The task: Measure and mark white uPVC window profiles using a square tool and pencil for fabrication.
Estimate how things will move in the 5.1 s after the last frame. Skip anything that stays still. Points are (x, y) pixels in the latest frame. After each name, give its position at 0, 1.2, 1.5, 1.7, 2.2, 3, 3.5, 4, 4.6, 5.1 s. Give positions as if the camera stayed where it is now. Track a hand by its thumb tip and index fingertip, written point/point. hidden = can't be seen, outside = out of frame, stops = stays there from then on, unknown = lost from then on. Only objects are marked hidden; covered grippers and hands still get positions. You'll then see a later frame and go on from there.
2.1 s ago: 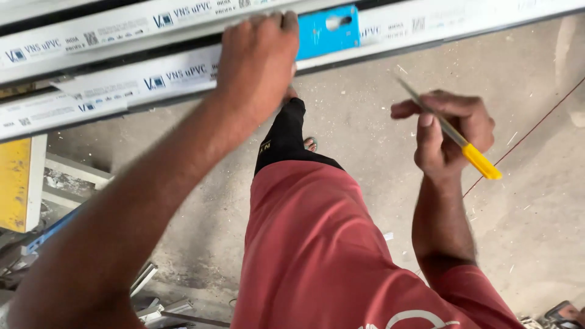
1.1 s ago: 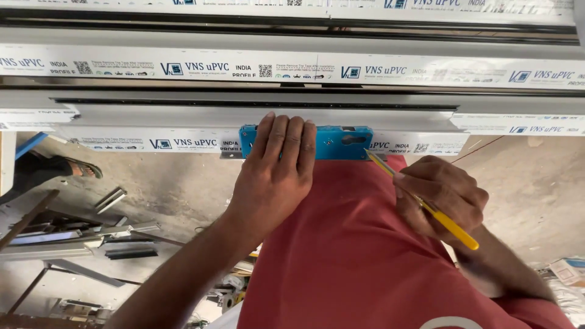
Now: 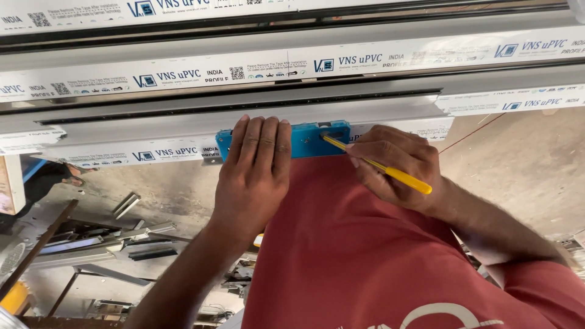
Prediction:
blue mortise lock body: (283, 142) (283, 138) (289, 134) (286, 136) (292, 130) (298, 109) (377, 23) (255, 72) (224, 67) (221, 64)
yellow pen: (378, 165) (336, 151) (336, 152) (333, 152) (333, 145) (357, 140) (416, 86) (315, 102) (268, 83) (260, 76)
left hand: (280, 146)/(283, 122) (273, 149)/(274, 128) (275, 148)/(274, 128) (276, 156)/(267, 129) (247, 168)/(227, 139) (197, 218)/(166, 213) (242, 209)/(239, 201) (278, 190)/(276, 187) (304, 186)/(303, 179) (295, 185)/(294, 180)
right hand: (350, 156)/(352, 147) (319, 161)/(315, 140) (319, 161)/(316, 139) (315, 162)/(313, 138) (314, 156)/(315, 135) (323, 153)/(327, 134) (358, 111)/(389, 70) (303, 126)/(288, 97) (268, 102)/(248, 93) (254, 102)/(228, 80)

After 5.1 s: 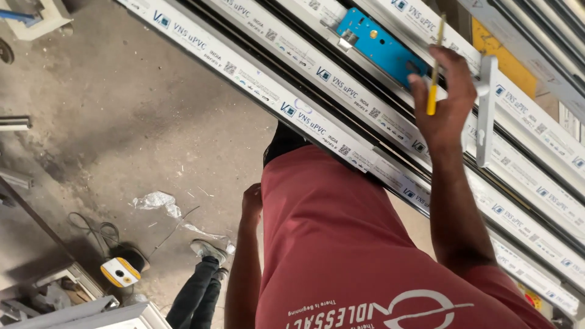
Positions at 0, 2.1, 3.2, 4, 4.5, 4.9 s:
blue mortise lock body: (384, 48) (385, 70) (385, 70) hidden hidden hidden
short white uPVC profile: (245, 78) (258, 79) (86, 161) (127, 302) (178, 266) (173, 242)
stack of wide white uPVC panels: hidden hidden hidden outside (57, 127) (60, 116)
left hand: (262, 187)/(262, 184) (284, 108)/(278, 103) (141, 200)/(129, 182) (125, 315)/(127, 314) (180, 271)/(181, 270) (175, 250)/(175, 249)
right hand: (398, 79)/(421, 53) outside (185, 205)/(163, 163) outside (108, 59)/(127, 50) (149, 60)/(158, 79)

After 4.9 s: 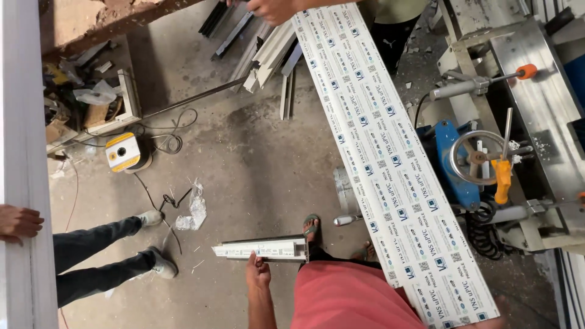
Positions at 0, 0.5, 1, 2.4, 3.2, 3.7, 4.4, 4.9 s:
short white uPVC profile: (261, 249) (268, 218) (265, 198) (281, 168) (283, 174) (270, 165) (273, 167) (266, 186)
stack of wide white uPVC panels: (388, 164) (356, 94) (358, 70) (320, 14) (297, 9) (220, 2) outside outside
left hand: (251, 250)/(253, 251) (259, 224)/(262, 225) (257, 202)/(260, 202) (273, 168)/(275, 169) (275, 175)/(277, 176) (263, 170)/(267, 168) (264, 169)/(269, 167) (255, 190)/(260, 191)
right hand: (498, 282)/(462, 266) (460, 196)/(437, 185) (466, 157)/(446, 148) (408, 83)/(393, 85) (395, 89)/(383, 92) (366, 55)/(354, 61) (414, 55)/(386, 70) (418, 74)/(401, 86)

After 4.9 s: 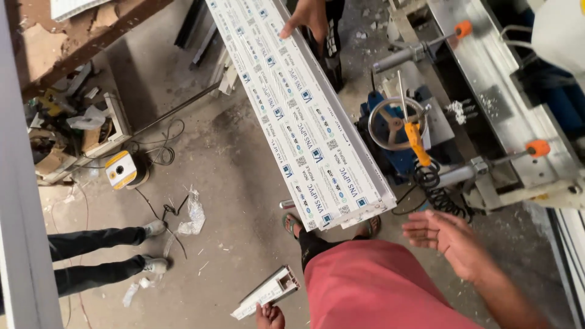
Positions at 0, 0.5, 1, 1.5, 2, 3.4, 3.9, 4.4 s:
short white uPVC profile: (266, 292) (262, 290) (256, 286) (250, 285) (255, 266) hidden hidden (197, 108)
left hand: (254, 300)/(260, 300) (252, 295)/(259, 293) (246, 295)/(249, 295) (240, 293)/(244, 294) (246, 274)/(252, 276) unknown
right hand: (429, 212)/(410, 217) (412, 224)/(398, 229) (365, 234)/(359, 224) (340, 200)/(338, 192) (310, 138)/(304, 130) (341, 39)/(337, 32) (351, 23)/(350, 25) (367, 45)/(374, 37)

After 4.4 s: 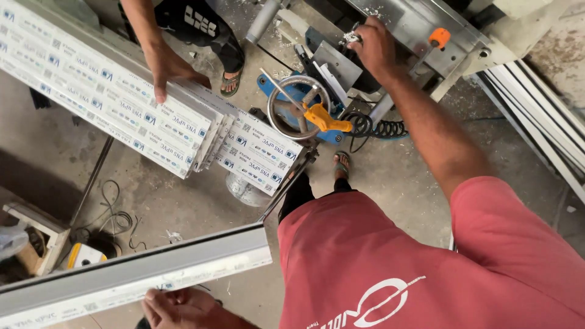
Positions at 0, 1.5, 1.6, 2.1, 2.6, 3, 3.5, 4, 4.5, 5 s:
short white uPVC profile: (123, 281) (158, 127) (156, 126) (161, 128) (164, 129) (159, 130) (121, 159) (102, 242) (89, 245) (171, 258)
left hand: (160, 287)/(174, 298) (204, 163)/(189, 151) (201, 162)/(186, 150) (205, 163)/(189, 153) (207, 164)/(191, 153) (204, 164)/(188, 154) (184, 188)/(169, 179) (139, 251)/(142, 246) (139, 245)/(145, 244) (194, 307)/(178, 289)
right hand: (349, 45)/(357, 31) (503, 68)/(501, 65) (503, 65)/(501, 61) (504, 53)/(504, 47) (514, 52)/(513, 51) (515, 64)/(513, 58) (433, 133)/(428, 123) outside (413, 12)/(410, 12) outside

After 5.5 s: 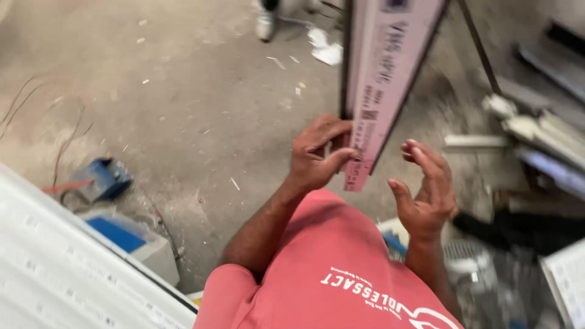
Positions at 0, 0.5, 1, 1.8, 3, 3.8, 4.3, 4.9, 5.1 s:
short white uPVC profile: (388, 59) outside outside outside outside outside outside outside outside
left hand: (358, 147)/(353, 121) outside outside outside outside outside outside outside outside
right hand: (393, 175)/(409, 161) (472, 288)/outside outside outside outside outside outside outside outside

